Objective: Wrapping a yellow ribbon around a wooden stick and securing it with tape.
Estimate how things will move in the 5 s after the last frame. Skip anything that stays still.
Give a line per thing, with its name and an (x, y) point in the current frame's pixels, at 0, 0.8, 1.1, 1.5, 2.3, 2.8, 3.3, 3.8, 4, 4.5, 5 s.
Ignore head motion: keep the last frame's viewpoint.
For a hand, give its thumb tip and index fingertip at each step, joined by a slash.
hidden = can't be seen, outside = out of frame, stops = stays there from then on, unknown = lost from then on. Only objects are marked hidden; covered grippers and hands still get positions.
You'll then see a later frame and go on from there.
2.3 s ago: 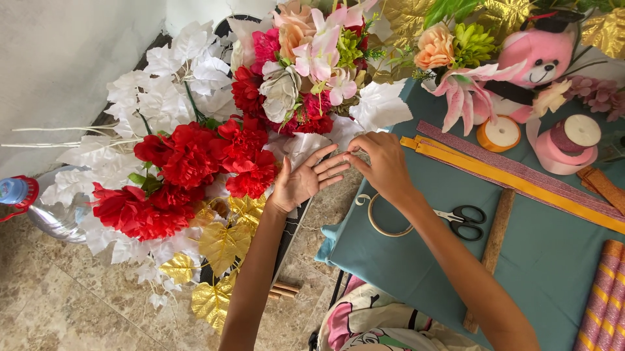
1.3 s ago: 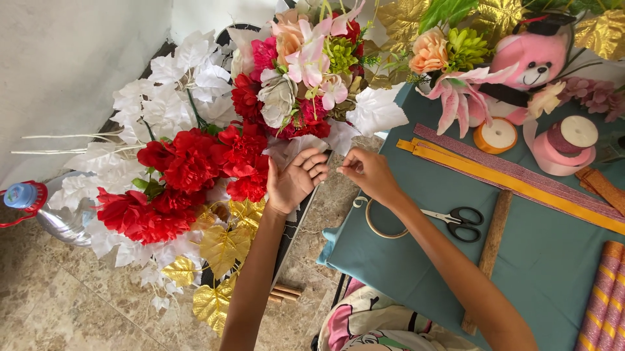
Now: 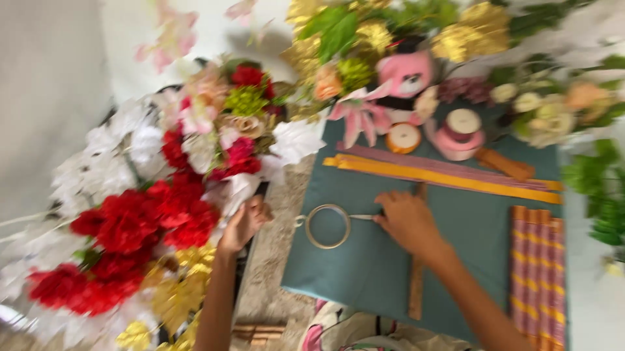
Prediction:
roll of cream tape: (327, 226) (327, 226) (328, 231) (326, 233) (374, 264) (452, 277) (471, 281) (458, 276) (459, 283) (438, 264) (434, 261)
black-handled scissors: (376, 217) (380, 218) (371, 225) (347, 249) (383, 276) (457, 280) (479, 276) (473, 282) (475, 284) (455, 271) (470, 285)
left hand: (242, 203)/(258, 204) (298, 227)/(288, 211) (286, 219)/(283, 210) (283, 222)/(280, 211) (308, 220)/(303, 202) (405, 246)/(416, 217) (441, 253)/(454, 217) (426, 258)/(429, 229) (420, 262)/(415, 254) (412, 264)/(412, 258) (406, 259)/(401, 244)
right hand: (377, 218)/(379, 201) (396, 224)/(393, 213) (388, 233)/(380, 208) (346, 249)/(345, 229) (358, 270)/(370, 263) (415, 258)/(436, 257) (438, 248)/(465, 251) (427, 257)/(452, 260) (426, 263)/(449, 264) (428, 273)/(435, 243) (462, 308)/(456, 272)

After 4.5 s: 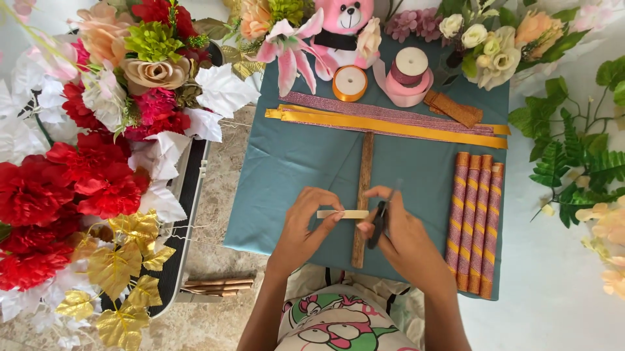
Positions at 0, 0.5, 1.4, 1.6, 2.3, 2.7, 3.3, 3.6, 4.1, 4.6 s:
roll of cream tape: (344, 214) (339, 210) (333, 217) (332, 219) (335, 220) (334, 222) (325, 227) (321, 226) (324, 216) (333, 222)
black-handled scissors: (379, 220) (400, 232) (390, 224) (389, 223) (388, 223) (390, 222) (389, 225) (385, 228) (384, 251) (385, 218)
left hand: (342, 217)/(341, 211) (338, 213)/(332, 198) (339, 212)/(341, 209) (338, 207)/(346, 207) (332, 211)/(347, 211) (339, 222)/(347, 213) (340, 227)/(346, 208) (338, 221)/(340, 218) (323, 209)/(324, 204) (317, 226)/(317, 186)
right hand: (359, 224)/(369, 194) (394, 255)/(392, 221) (389, 257)/(394, 218) (394, 248)/(387, 207) (397, 240)/(387, 210) (394, 241)/(393, 222) (392, 242)/(392, 217) (395, 242)/(389, 218) (386, 263)/(388, 244) (384, 243)/(388, 207)

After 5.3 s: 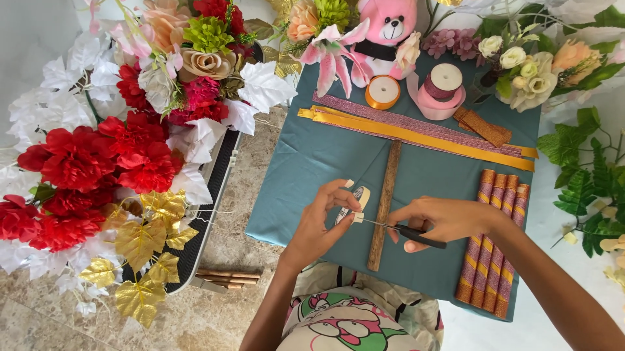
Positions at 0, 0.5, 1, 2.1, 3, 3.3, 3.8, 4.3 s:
roll of cream tape: (353, 207) (354, 207) (354, 218) (358, 219) (370, 235) (357, 227) (342, 240) (344, 237)
black-handled scissors: (402, 230) (402, 230) (412, 237) (411, 230) (416, 239) (425, 279) (411, 233) (399, 236)
left hand: (353, 217)/(347, 181) (354, 213)/(350, 183) (356, 214)/(349, 187) (362, 223)/(358, 192) (366, 227)/(366, 196) (359, 226)/(357, 194) (365, 230)/(354, 193) (357, 224)/(330, 186)
right hand: (403, 249)/(401, 245) (404, 247)/(400, 245) (412, 250)/(409, 257) (414, 246)/(411, 251) (415, 258)/(423, 261) (436, 299)/(429, 299) (412, 233)/(423, 254) (391, 246)/(414, 254)

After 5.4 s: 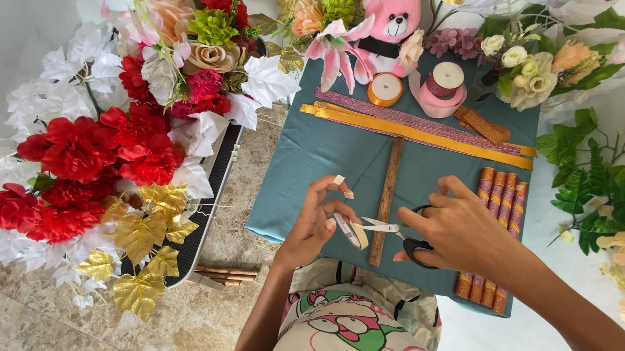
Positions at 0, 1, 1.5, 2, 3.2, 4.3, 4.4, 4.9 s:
roll of cream tape: (351, 230) (353, 227) (353, 227) (355, 229) (338, 226) (332, 206) (333, 209) (332, 203)
black-handled scissors: (401, 231) (405, 231) (405, 230) (405, 228) (366, 207) (347, 219) (347, 223) (350, 236)
left hand: (334, 220)/(340, 177) (330, 218)/(336, 179) (332, 217)/(335, 177) (332, 217)/(335, 176) (340, 229)/(333, 183) (342, 218)/(320, 172) (342, 219)/(322, 173) (301, 200)/(289, 168)
right hand: (403, 246)/(418, 222) (407, 238)/(415, 214) (404, 236)/(415, 212) (403, 231)/(416, 211) (356, 209)/(356, 193) (334, 228)/(338, 218) (334, 226)/(337, 223) (346, 226)/(340, 219)

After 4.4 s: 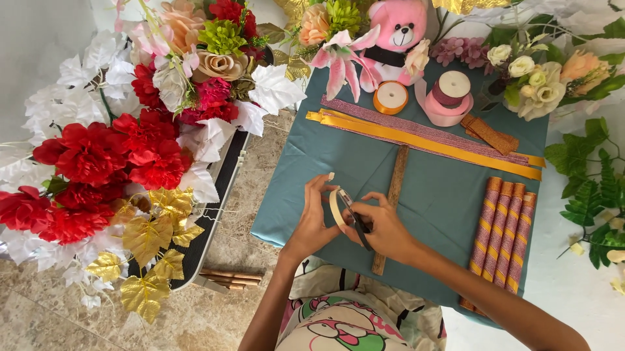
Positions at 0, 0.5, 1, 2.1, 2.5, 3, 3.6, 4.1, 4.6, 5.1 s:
roll of cream tape: (342, 210) (341, 205) (350, 190) stops
black-handled scissors: (355, 220) (360, 234) (341, 212) (347, 229) (347, 234) (358, 195) (344, 177) stops
left hand: (350, 220)/(332, 174) (311, 200)/(300, 169) (312, 201)/(288, 171) (324, 212)/(300, 171) (322, 215)/(294, 171) (274, 197)/(257, 165) (276, 196)/(286, 166) (278, 195)/(277, 167) (255, 192)/(234, 178) (253, 194)/(242, 181)
right hand: (342, 226)/(345, 224) (354, 227)/(348, 220) (350, 211)/(343, 200) (339, 247)/(350, 216) (338, 265)/(360, 240) (361, 205)/(358, 179) (321, 186)/(323, 184) (305, 180)/(310, 182) (249, 147)/(255, 148) (244, 146)/(251, 148)

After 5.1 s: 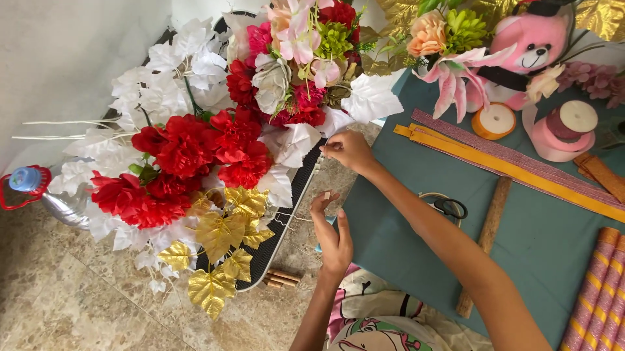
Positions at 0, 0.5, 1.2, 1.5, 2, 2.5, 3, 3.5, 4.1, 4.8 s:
left hand: (341, 211)/(330, 195) (340, 210)/(332, 195) (340, 207)/(339, 193) (345, 206)/(345, 195) (343, 206)/(333, 190) (343, 209)/(338, 196) (336, 211)/(318, 198) (337, 207)/(320, 188) (338, 208)/(308, 194) (338, 213)/(325, 204)
right hand: (322, 151)/(327, 154) (320, 153)/(331, 157) (353, 195)/(343, 187) (347, 196)/(353, 195) (328, 155)/(333, 154) (323, 148)/(327, 148) (330, 155)/(334, 153) (336, 189)/(335, 185) (339, 166)/(341, 163) (328, 145)/(331, 141)

